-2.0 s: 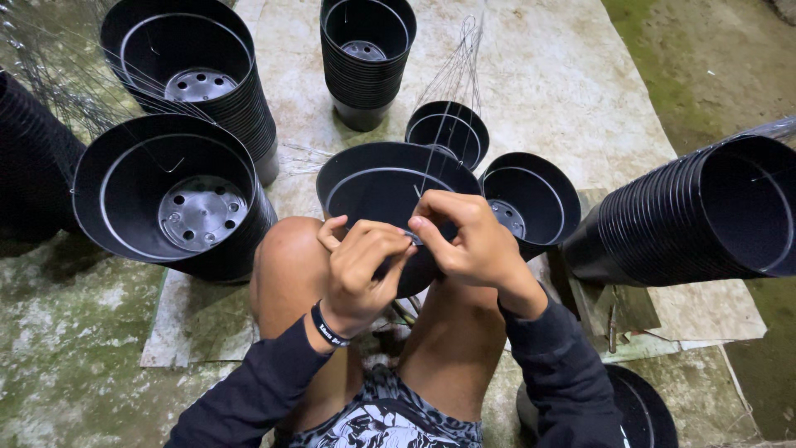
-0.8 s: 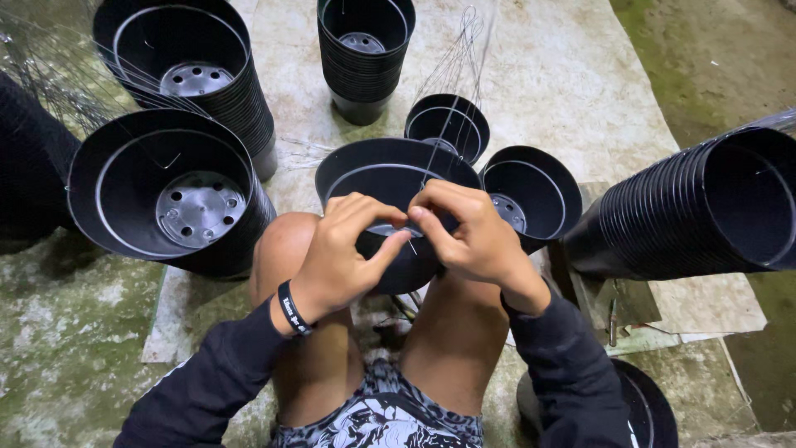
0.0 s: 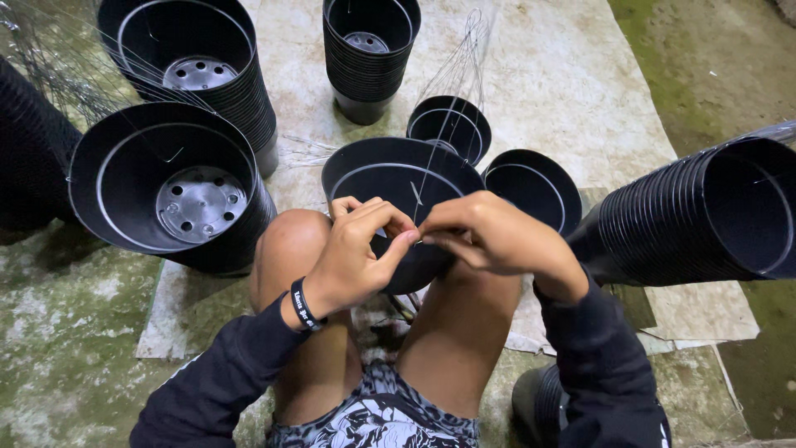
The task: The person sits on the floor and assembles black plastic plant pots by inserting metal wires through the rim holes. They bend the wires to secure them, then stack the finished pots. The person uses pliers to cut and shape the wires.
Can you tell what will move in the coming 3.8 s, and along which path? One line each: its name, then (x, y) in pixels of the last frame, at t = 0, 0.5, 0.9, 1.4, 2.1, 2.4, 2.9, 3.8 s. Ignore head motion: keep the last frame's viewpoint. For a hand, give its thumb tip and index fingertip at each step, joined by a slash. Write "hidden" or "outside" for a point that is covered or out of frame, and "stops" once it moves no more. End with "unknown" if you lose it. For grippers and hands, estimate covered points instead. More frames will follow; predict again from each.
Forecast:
black plastic pot with wire hanger: (400, 202) (400, 202) (400, 202) (400, 201) (404, 200) (405, 202) (461, 269) (388, 205)
left hand: (412, 235)/(407, 237) (409, 237)/(405, 239) (411, 232)/(407, 233) (410, 233)/(407, 234) (409, 232)/(406, 232) (402, 234)/(400, 217) (346, 249)/(355, 213) (365, 53)/(368, 60)
right hand: (431, 246)/(425, 237) (418, 239)/(417, 228) (414, 252)/(420, 234) (412, 248)/(414, 242) (413, 247)/(416, 238) (418, 242)/(422, 236) (580, 172)/(566, 173) (428, 246)/(422, 233)

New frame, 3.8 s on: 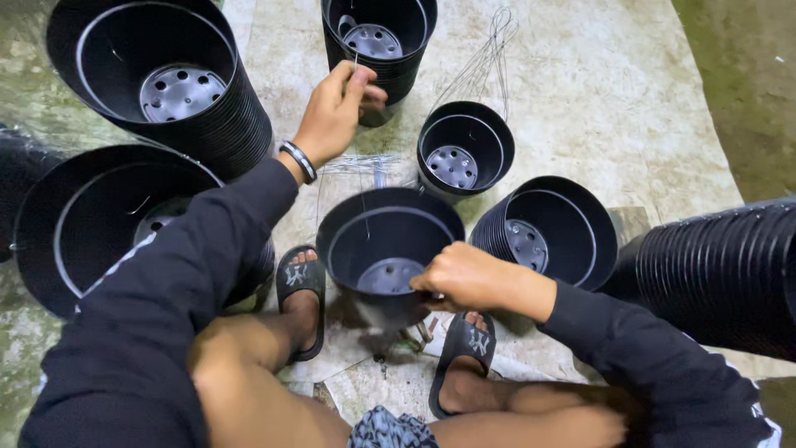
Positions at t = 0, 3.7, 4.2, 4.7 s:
black plastic pot with wire hanger: (389, 255) (470, 145) stops
right hand: (433, 305)/(427, 290) (446, 200)/(445, 193) (436, 182)/(439, 184) (435, 186)/(438, 184)

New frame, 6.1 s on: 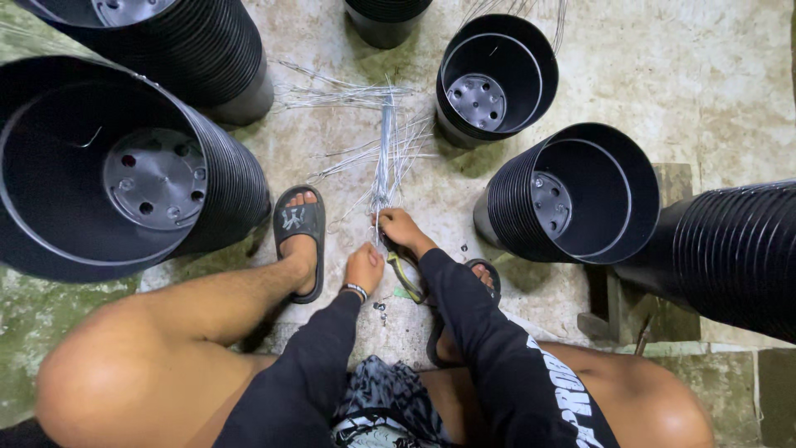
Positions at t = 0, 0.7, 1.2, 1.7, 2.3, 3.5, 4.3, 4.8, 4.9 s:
thin metal wire strands: (377, 224) (376, 229) (399, 171) (394, 174) (357, 142) (431, 188) (429, 220) (402, 216) (394, 212)
left hand: (382, 248)/(377, 251) (378, 207)/(377, 214) (390, 131)/(390, 133) (401, 154)/(402, 160) (355, 125)/(358, 129) (427, 188)/(427, 187) (433, 218)/(434, 218) (411, 209)/(413, 209) (401, 204)/(403, 205)
right hand: (375, 216)/(369, 218) (377, 241)/(375, 246) (431, 188)/(426, 197) (408, 202)/(414, 202) (440, 270)/(444, 264) (442, 192)/(444, 188) (433, 213)/(437, 216) (407, 243)/(421, 242) (393, 267)/(415, 252)

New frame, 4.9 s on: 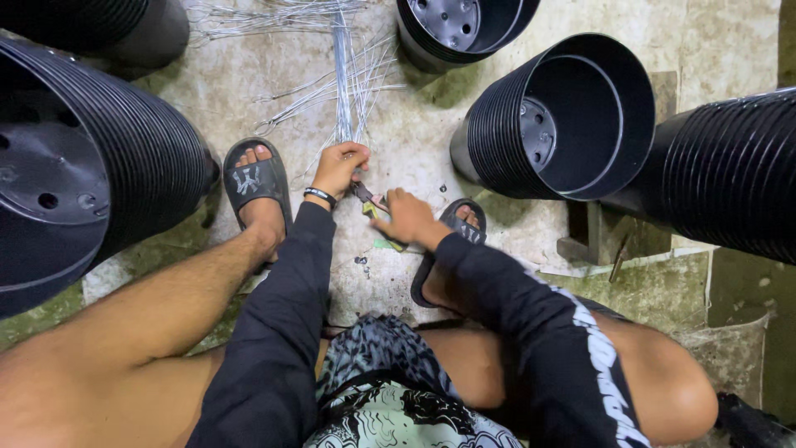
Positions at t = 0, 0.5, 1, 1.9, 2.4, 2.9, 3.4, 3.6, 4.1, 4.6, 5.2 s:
pliers with yellow-green handles: (377, 212) (388, 211) (411, 199) (403, 199) (404, 196) (403, 195) (404, 194) (407, 196) (403, 195) stops
thin metal wire strands: (363, 159) (355, 173) (376, 176) (381, 183) (382, 182) (381, 181) (382, 179) (382, 176) (382, 179) stops
left hand: (370, 150)/(372, 150) (364, 160)/(367, 160) (380, 174)/(382, 175) (385, 180)/(385, 182) (387, 180)/(387, 181) (388, 179)/(388, 182) (389, 177)/(389, 178) (387, 174)/(389, 174) (390, 178)/(390, 179) stops
right hand: (370, 220)/(391, 200) (394, 233)/(404, 217) (406, 216)/(393, 204) (398, 209)/(388, 203) (406, 210)/(398, 200) (408, 210)/(403, 203) (401, 209)/(393, 200) (401, 207)/(392, 198) (400, 208)/(390, 198) (401, 213)/(398, 201) (388, 207)/(396, 200)

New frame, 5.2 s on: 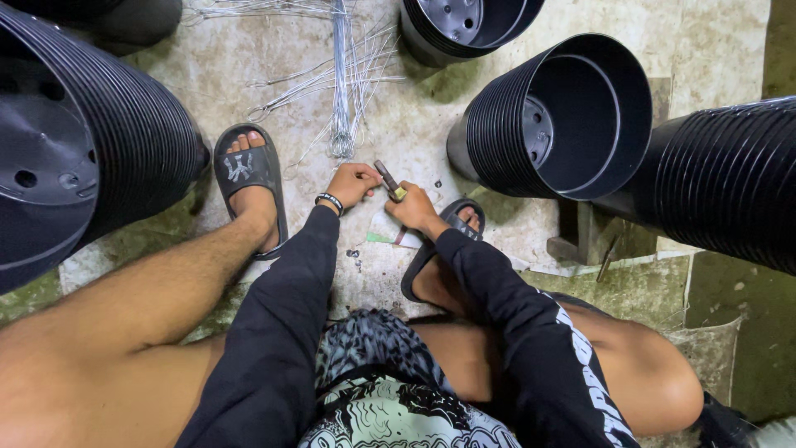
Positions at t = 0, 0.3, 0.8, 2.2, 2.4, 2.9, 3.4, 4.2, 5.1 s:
pliers with yellow-green handles: (394, 188) (392, 187) (392, 185) (397, 176) (400, 165) (421, 183) stops
thin metal wire strands: (378, 177) (375, 176) (375, 175) (377, 169) (381, 161) (396, 118) (454, 109) (451, 142) (436, 151)
left hand: (387, 176)/(387, 176) (384, 174)/(384, 174) (384, 174)/(383, 175) (383, 169)/(385, 170) (387, 162)/(388, 162) (400, 114)/(401, 115) (450, 115)/(449, 114) (449, 144)/(443, 141) (435, 152)/(432, 154)
right hand: (383, 200)/(391, 194) (383, 196)/(390, 193) (382, 191)/(389, 190) (395, 176)/(404, 172) (400, 172)/(412, 161) (400, 117)/(396, 107) (467, 104)/(476, 97) (465, 119)/(459, 144) (448, 155)/(458, 172)

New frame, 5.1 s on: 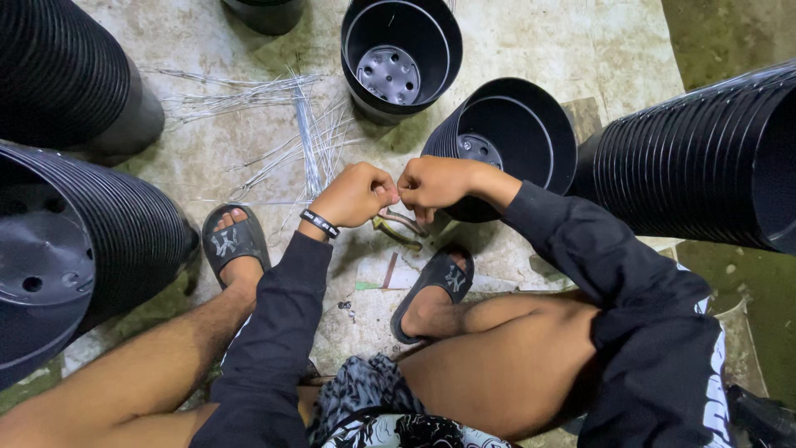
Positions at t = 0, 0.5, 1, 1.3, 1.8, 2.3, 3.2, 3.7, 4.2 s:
thin metal wire strands: (393, 195) (341, 187) (390, 114) (397, 116) (362, 93) (274, 106) (355, 150) stops
left hand: (393, 196)/(391, 198) (383, 172)/(381, 169) (367, 138)/(361, 138) (385, 139)/(377, 151) (319, 117)/(310, 124) (271, 98)/(253, 55) (343, 127)/(352, 100) (354, 142)/(365, 110) (353, 146)/(373, 101)
right hand: (404, 197)/(417, 209) (389, 177)/(398, 173) (421, 97)/(431, 95) (430, 68)/(433, 65) (423, 71)/(433, 56) (384, 168)/(398, 161) (370, 176)/(369, 166) (363, 157)/(361, 162) (361, 158)/(363, 167)

